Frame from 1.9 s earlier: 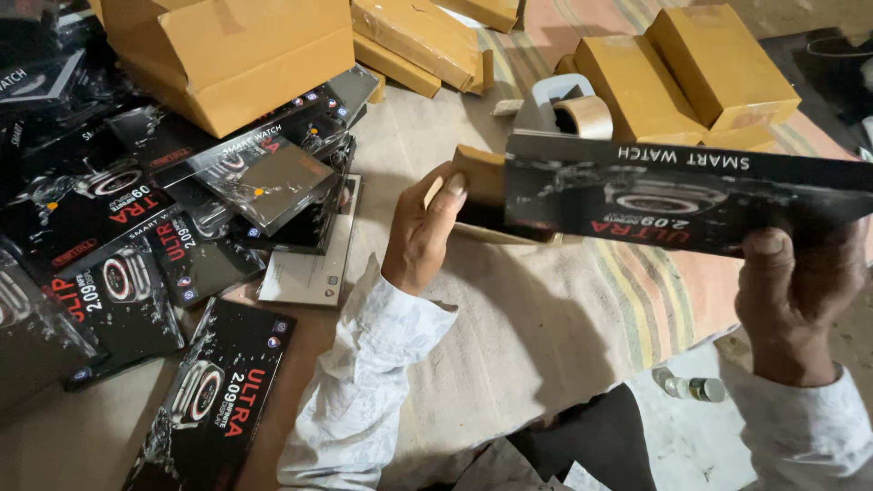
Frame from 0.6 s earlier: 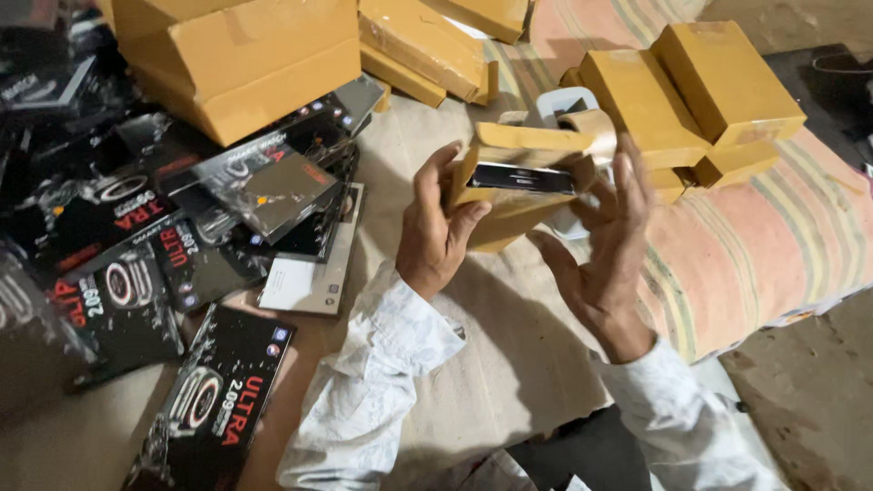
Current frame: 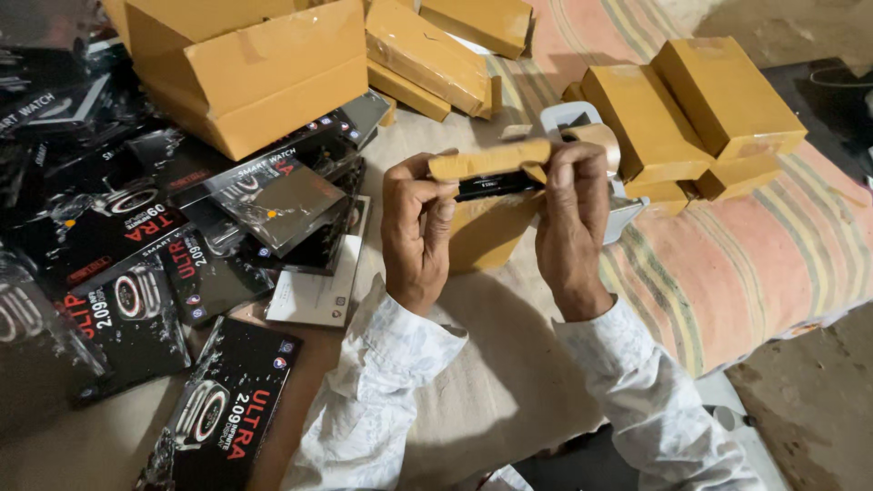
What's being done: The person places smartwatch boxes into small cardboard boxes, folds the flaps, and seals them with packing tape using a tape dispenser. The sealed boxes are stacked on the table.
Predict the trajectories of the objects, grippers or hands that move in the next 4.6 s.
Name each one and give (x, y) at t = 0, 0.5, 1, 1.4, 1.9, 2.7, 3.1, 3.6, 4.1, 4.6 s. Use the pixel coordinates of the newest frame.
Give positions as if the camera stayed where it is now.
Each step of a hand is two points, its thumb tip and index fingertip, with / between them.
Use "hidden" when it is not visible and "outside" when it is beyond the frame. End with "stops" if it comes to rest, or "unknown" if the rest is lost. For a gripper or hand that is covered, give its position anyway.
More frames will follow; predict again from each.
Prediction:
small brown cardboard box: (488, 214) (491, 219) (492, 216) (495, 219) (488, 216) (491, 212) (510, 195) (474, 227) (470, 229) (462, 230)
strip of clear packing tape: hidden hidden hidden hidden hidden hidden hidden hidden (596, 184) (610, 213)
left hand: (452, 194)/(451, 185) (453, 193)/(465, 171) (456, 190)/(439, 192) (459, 197)/(450, 196) (459, 197)/(463, 179) (483, 199)/(473, 177) (513, 236)/(520, 164) (528, 247)/(535, 195) (574, 234)/(536, 199) (552, 229)/(528, 197)
right hand: (561, 158)/(554, 149) (549, 185)/(531, 176) (563, 180)/(538, 171) (570, 178)/(540, 174) (543, 182)/(531, 171) (511, 196)/(519, 165) (533, 209)/(557, 196) (648, 210)/(656, 201) (598, 181)/(630, 167) (615, 221)/(630, 213)

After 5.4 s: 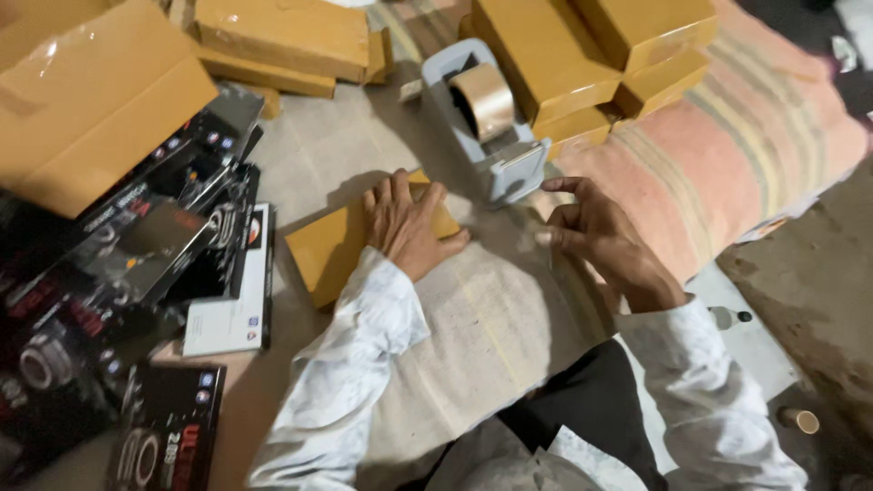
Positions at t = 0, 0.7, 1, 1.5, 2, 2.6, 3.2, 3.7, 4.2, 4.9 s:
small brown cardboard box: (368, 240) (354, 261) (346, 260) (370, 176) (390, 207) (385, 220) (364, 206) (399, 212) (376, 216) (373, 216)
strip of clear packing tape: (535, 213) (432, 218) (420, 233) (372, 170) (381, 181) (384, 209) hidden hidden hidden hidden
left hand: (463, 237)/(439, 194) (452, 273)/(383, 167) (438, 272)/(375, 163) (425, 209)/(304, 143) (395, 196)/(345, 173) (339, 209)/(342, 179) (395, 209)/(329, 215) (335, 167)/(320, 157) (344, 188)/(314, 177) (353, 182)/(338, 182)
right hand: (538, 239)/(541, 187) (425, 229)/(427, 138) (452, 184)/(484, 160) (408, 185)/(392, 129) (401, 189)/(409, 156) (425, 176)/(430, 150) (420, 182)/(386, 194) (347, 167)/(361, 162) (378, 184)/(411, 171) (371, 184)/(384, 170)

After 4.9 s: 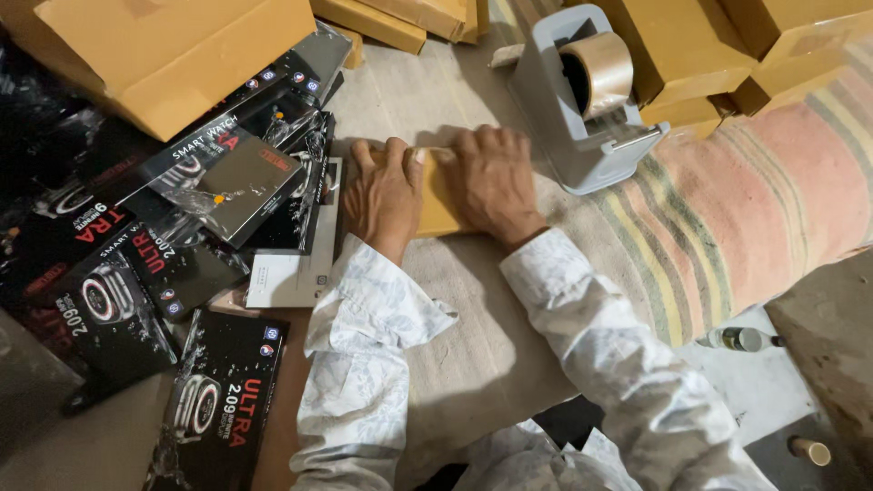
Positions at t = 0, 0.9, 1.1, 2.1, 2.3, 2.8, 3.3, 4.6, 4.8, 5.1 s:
small brown cardboard box: (436, 192) (450, 188) (449, 183) (447, 170) (446, 172) (447, 178) (440, 177) (444, 183) (442, 174) (454, 180)
left hand: (422, 154)/(403, 152) (403, 155)/(388, 153) (448, 245)/(409, 139) (379, 137)/(360, 128) (396, 138)/(366, 116) (412, 147)/(381, 145) (435, 160)/(380, 151) (389, 156)/(377, 129) (405, 152)/(389, 144) (406, 126)/(373, 117)
right hand: (442, 158)/(456, 145) (409, 258)/(434, 149) (449, 243)/(499, 132) (528, 108)/(521, 130) (504, 112)/(515, 130) (486, 138)/(495, 129) (465, 145)/(489, 131) (472, 238)/(475, 154) (480, 209)/(498, 152) (486, 130)/(516, 126)

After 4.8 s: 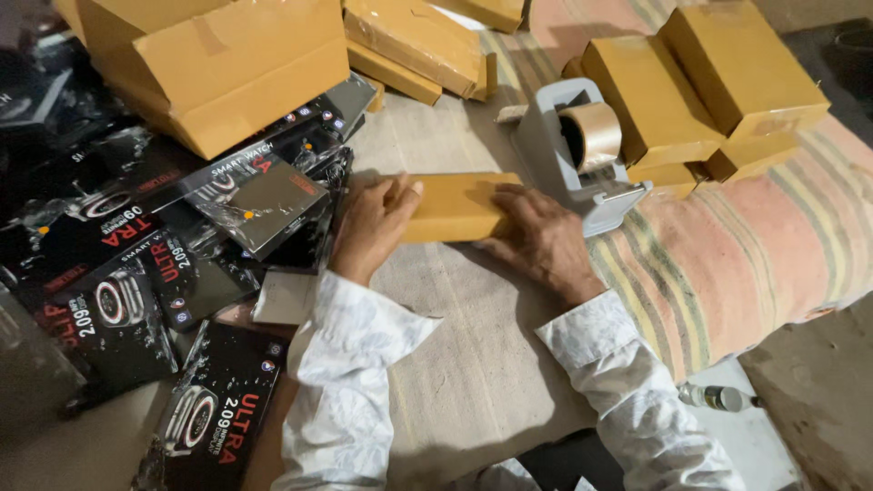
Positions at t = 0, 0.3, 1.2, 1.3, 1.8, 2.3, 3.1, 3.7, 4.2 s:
small brown cardboard box: (450, 207) (460, 214) (458, 208) (455, 205) (456, 209) (458, 210) (643, 81) stops
left hand: (416, 186)/(401, 178) (421, 163)/(390, 152) (398, 176)/(404, 161) (424, 183)/(410, 164) (439, 199)/(413, 164) (429, 193)/(416, 169) (425, 187)/(420, 192) (464, 203)/(443, 198) (435, 200)/(421, 206)
right hand: (481, 241)/(501, 192) (491, 172)/(517, 171) (400, 218)/(404, 165) (422, 201)/(431, 152) (477, 231)/(510, 187) (454, 249)/(467, 164) (628, 105)/(683, 68) (540, 201)/(553, 164) (451, 90)/(475, 64)

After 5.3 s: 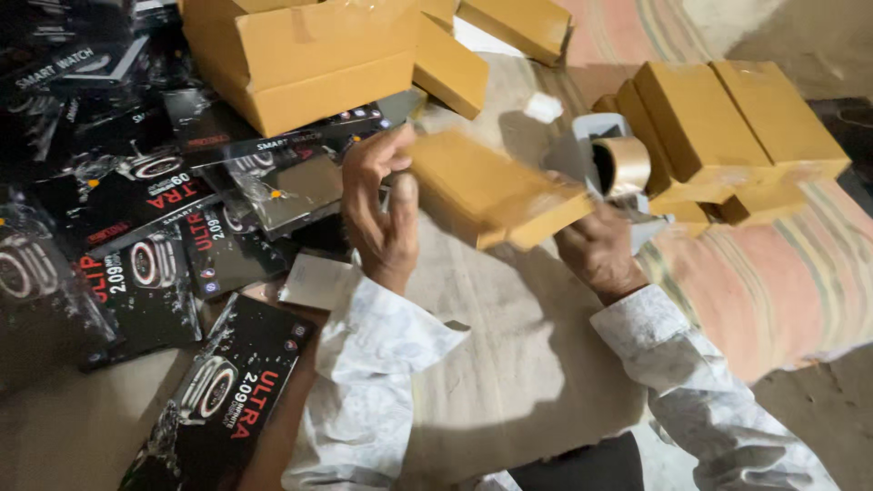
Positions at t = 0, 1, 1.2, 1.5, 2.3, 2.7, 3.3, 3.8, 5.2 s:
creased small brown cardboard box: (488, 187) (467, 196) (470, 201) (470, 197) (478, 183) (482, 187) (523, 200) (544, 234) (570, 238)
black smartwatch box: (225, 396) (225, 396) (225, 396) (225, 408) (602, 309) (566, 283) (547, 265) hidden hidden
left hand: (411, 167)/(404, 134) (518, 260)/(519, 253) (521, 258)/(525, 247) (520, 258)/(522, 248) (514, 205)/(507, 213) (520, 208)/(509, 221) (553, 234)/(548, 232) (550, 272)/(554, 232) (533, 234)/(546, 218)
right hand: (557, 218)/(543, 207) (564, 268)/(556, 290) (382, 359)/(359, 327) (283, 362)/(189, 353) (598, 369)/(650, 309) (551, 343)/(604, 287) (560, 273)/(601, 216) (552, 267)/(574, 239) (605, 282)/(616, 198)

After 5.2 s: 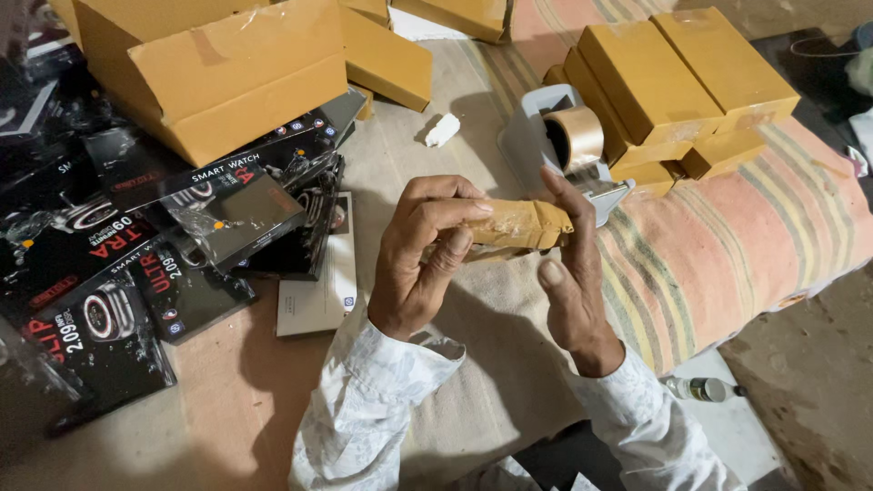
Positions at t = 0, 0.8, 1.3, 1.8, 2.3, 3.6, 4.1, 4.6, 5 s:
creased small brown cardboard box: (502, 229) (495, 236) (489, 235) (493, 255) (450, 237) (459, 212) (514, 264) (525, 239) (510, 237)
left hand: (469, 229)/(481, 210) (482, 257)/(490, 227) (462, 250)/(473, 232) (483, 264)/(479, 245) (431, 222)/(388, 188) (477, 292)/(467, 201) (503, 257)/(465, 180) (500, 253)/(456, 219) (498, 253)/(480, 228)
right hand: (551, 267)/(554, 177) (531, 252)/(535, 204) (533, 235)/(513, 195) (518, 288)/(530, 220) (501, 334)/(492, 271) (495, 298)/(523, 227) (563, 262)/(579, 213) (568, 237)/(567, 199) (593, 230)/(548, 192)

